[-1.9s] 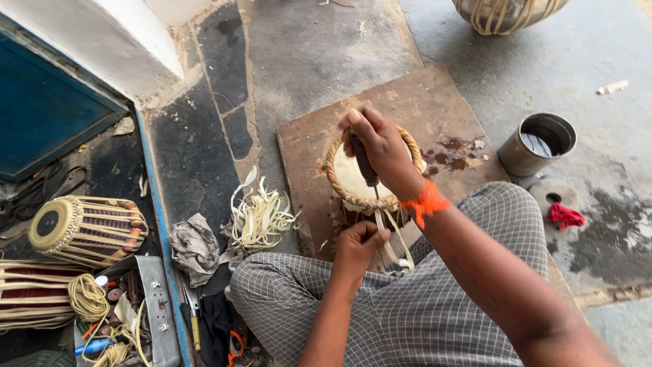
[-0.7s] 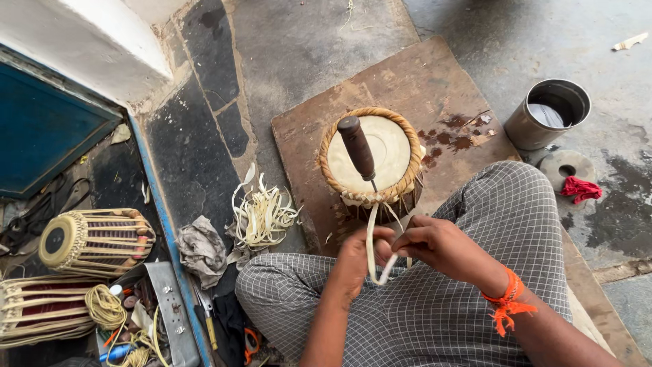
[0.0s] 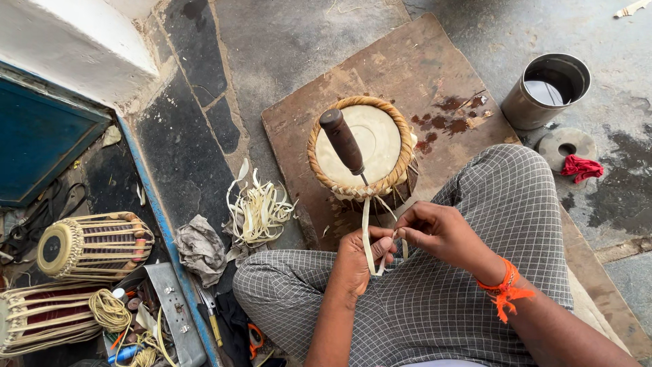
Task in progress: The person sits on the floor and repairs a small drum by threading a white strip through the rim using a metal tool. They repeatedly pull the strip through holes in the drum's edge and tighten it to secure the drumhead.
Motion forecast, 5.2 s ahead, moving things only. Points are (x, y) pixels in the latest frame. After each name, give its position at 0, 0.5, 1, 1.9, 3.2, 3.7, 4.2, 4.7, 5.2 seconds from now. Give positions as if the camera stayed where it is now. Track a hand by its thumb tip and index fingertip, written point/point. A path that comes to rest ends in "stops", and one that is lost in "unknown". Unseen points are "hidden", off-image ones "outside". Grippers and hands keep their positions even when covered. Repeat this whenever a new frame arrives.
small drum with cream head and braided rim: (362, 153) (362, 153) (362, 153) (362, 153) (366, 159) (384, 188) (375, 161) (371, 156) (367, 158)
metal awl with dark wooden handle: (344, 146) (344, 146) (344, 146) (344, 146) (348, 152) (392, 0) hidden hidden hidden
white lacing strip: (370, 245) (373, 238) (368, 229) (372, 228) (389, 219) (405, 225) (392, 221) (383, 185) (404, 146)
left hand: (388, 239)/(392, 235) (393, 234)/(393, 236) (364, 207)/(364, 206) (372, 210)/(371, 205) (369, 210)/(378, 194) (387, 217)/(390, 204) (375, 199)/(376, 186) (373, 206)/(361, 187) (380, 208)/(363, 190)
right hand: (400, 234)/(401, 229) (399, 234)/(404, 230) (389, 247)/(387, 239) (390, 234)/(387, 223) (331, 132)/(319, 110) outside unknown

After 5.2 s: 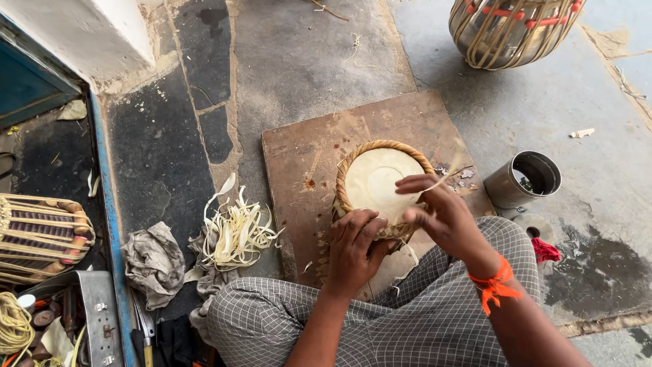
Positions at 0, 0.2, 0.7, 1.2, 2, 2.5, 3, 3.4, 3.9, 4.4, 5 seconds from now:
small drum with cream head and braided rim: (384, 190) (385, 188) (378, 226) (379, 195) (386, 200) (374, 196) (377, 193) (376, 193) (367, 197) (371, 193) (387, 195)
metal awl with dark wooden handle: hidden hidden hidden hidden hidden (567, 155) (499, 161) (416, 168) (369, 168) (362, 168) (394, 182)
white lacing strip: (433, 186) (412, 205) (459, 172) (417, 223) (357, 166) (356, 179) (351, 173) (349, 184) (347, 177) (322, 163) (388, 249)
left hand: (396, 241)/(385, 220) (395, 240)/(385, 222) (390, 275)/(380, 260) (388, 263)/(373, 237) (370, 198)/(359, 207) (368, 206)/(360, 214) (371, 211)/(366, 216) (373, 218)/(370, 218) (367, 210)/(366, 215) (360, 210)/(365, 206) (389, 281)/(386, 285)
right hand: (404, 214)/(402, 201) (396, 227)/(394, 215) (434, 188)/(424, 184) (408, 247)/(408, 225) outside (552, 162)/(586, 145) (527, 163)/(546, 154) (433, 145)/(427, 137) (383, 143)/(368, 143) (371, 141)/(370, 173) (403, 274)/(397, 261)

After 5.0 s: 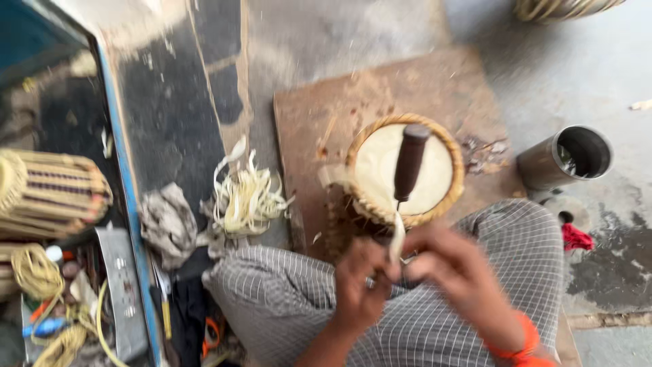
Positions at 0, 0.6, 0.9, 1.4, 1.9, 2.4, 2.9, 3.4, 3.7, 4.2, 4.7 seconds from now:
metal awl with dark wooden handle: (409, 168) (409, 168) (409, 168) (409, 168) (409, 168) (409, 168) (405, 164) (404, 163) (410, 166) (410, 161) (392, 164)
white lacing strip: (396, 236) (404, 286) (408, 350) (388, 340) (377, 303) (376, 298) (375, 295) (379, 299) (381, 297) hidden hidden
left hand: (394, 270)/(391, 272) (399, 311)/(387, 278) (402, 283)/(401, 274) (406, 277)/(405, 270) (386, 227)/(384, 225) (386, 225)/(385, 220) (386, 227)/(386, 224) (391, 227)/(387, 221) (391, 226)/(384, 221) (401, 227)/(411, 220) (401, 228)/(415, 218)
right hand: (410, 265)/(405, 249) (392, 314)/(394, 313) (381, 329)/(401, 324) (409, 272)/(413, 272) (411, 268)/(410, 266) (418, 164)/(444, 126) (392, 134)/(392, 123) (391, 132)/(393, 123) (408, 132)/(402, 129) (390, 154)/(425, 112) (394, 136)/(363, 117)

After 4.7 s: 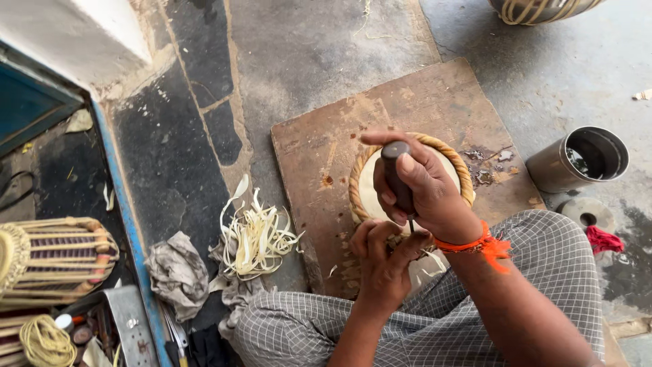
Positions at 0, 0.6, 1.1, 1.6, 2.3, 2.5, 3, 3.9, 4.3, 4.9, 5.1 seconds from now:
small drum with cream head and braided rim: (410, 190) (422, 226) (414, 191) (414, 191) (414, 191) (414, 191) (414, 191) (414, 191) (414, 191) (416, 188) (404, 190)
metal awl with dark wooden handle: (400, 183) (468, 227) outside outside outside outside outside outside outside (515, 343) outside
white lacing strip: hidden hidden (432, 217) (428, 238) (436, 230) (449, 216) (440, 240) (455, 210) (469, 210) (469, 210) (449, 180)
left hand: (415, 246)/(429, 235) (423, 273)/(437, 273) (386, 252)/(373, 239) (415, 254)/(407, 248) (420, 256)/(415, 260) (413, 246)/(408, 249) (420, 255)/(422, 260) (415, 240)/(418, 243) (402, 251)/(400, 248) (426, 220)/(408, 204) (418, 215)/(396, 201)
right hand: (402, 157)/(366, 139) (459, 301)/(446, 277) (444, 238)/(442, 219) (428, 195)/(438, 193) (422, 227)/(431, 222) (423, 215)/(431, 212) (424, 225)/(436, 221) (425, 209)/(433, 196) (495, 246)/(497, 240) (512, 343)/(492, 320) (646, 244)/outside

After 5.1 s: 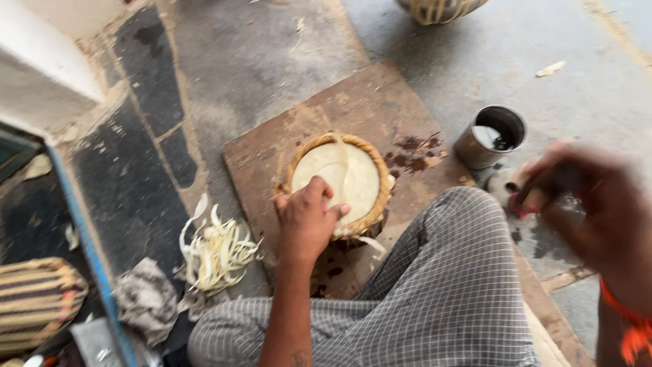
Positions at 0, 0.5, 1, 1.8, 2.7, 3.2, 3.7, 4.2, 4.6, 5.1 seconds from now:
small drum with cream head and braided rim: (337, 188) (336, 187) (336, 190) (327, 190) (320, 185) (318, 192) (316, 195) (329, 189) (326, 177) (327, 175)
metal awl with dark wooden handle: (555, 181) (527, 110) (415, 165) (343, 177) (282, 158) (275, 163) (272, 170) (294, 161) (320, 167) (317, 173)
white lacing strip: (343, 168) (339, 152) (326, 153) (337, 163) (346, 235) (351, 224) (358, 258) stops
left hand: (350, 208)/(329, 198) (347, 198)/(329, 194) (347, 197)/(330, 191) (334, 194)/(326, 202) (321, 215)/(326, 204) (323, 212)/(324, 202) (314, 206)/(319, 199) (316, 202)/(318, 198) (313, 194)/(316, 187) (309, 201)/(315, 195)
right hand: (525, 201)/(537, 172) (513, 115)/(537, 94) (421, 143)/(427, 126) (356, 151)/(345, 158) (303, 136)/(298, 153) (290, 135)/(284, 148) (275, 144)/(285, 165) (290, 138)/(301, 160) (299, 146)/(294, 151) (334, 144)/(327, 155)

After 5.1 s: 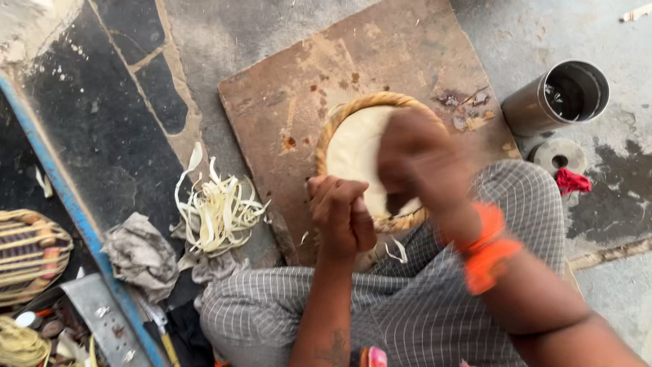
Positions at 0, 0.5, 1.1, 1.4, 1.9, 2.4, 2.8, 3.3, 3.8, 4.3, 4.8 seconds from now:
small drum with cream head and braided rim: (381, 163) (380, 177) (400, 177) stops
metal awl with dark wooden handle: (397, 194) (419, 217) (421, 209) stops
white lacing strip: (396, 251) (396, 251) (396, 251) (392, 248) (379, 262) (382, 284) (384, 288) (388, 286) (365, 251) (371, 252) (370, 245)
left hand: (356, 197)/(364, 189) (363, 213)/(365, 194) (382, 244)/(381, 239) (389, 237)/(383, 232) (356, 247)/(350, 244) (387, 269)/(384, 245) (396, 267)/(395, 250) (404, 261)/(400, 248) (365, 227)/(363, 221) (374, 226)/(371, 223) (377, 224)/(376, 219)
right hand: (424, 147)/(410, 163) (412, 149)/(412, 158) (459, 198)/(467, 184) (393, 264)/(395, 267) (411, 267)/(400, 269) (410, 279)/(404, 269) (414, 270)/(411, 251) (417, 270)/(413, 235) (424, 250)/(422, 228) (418, 247)/(414, 227) (408, 241)/(406, 227)

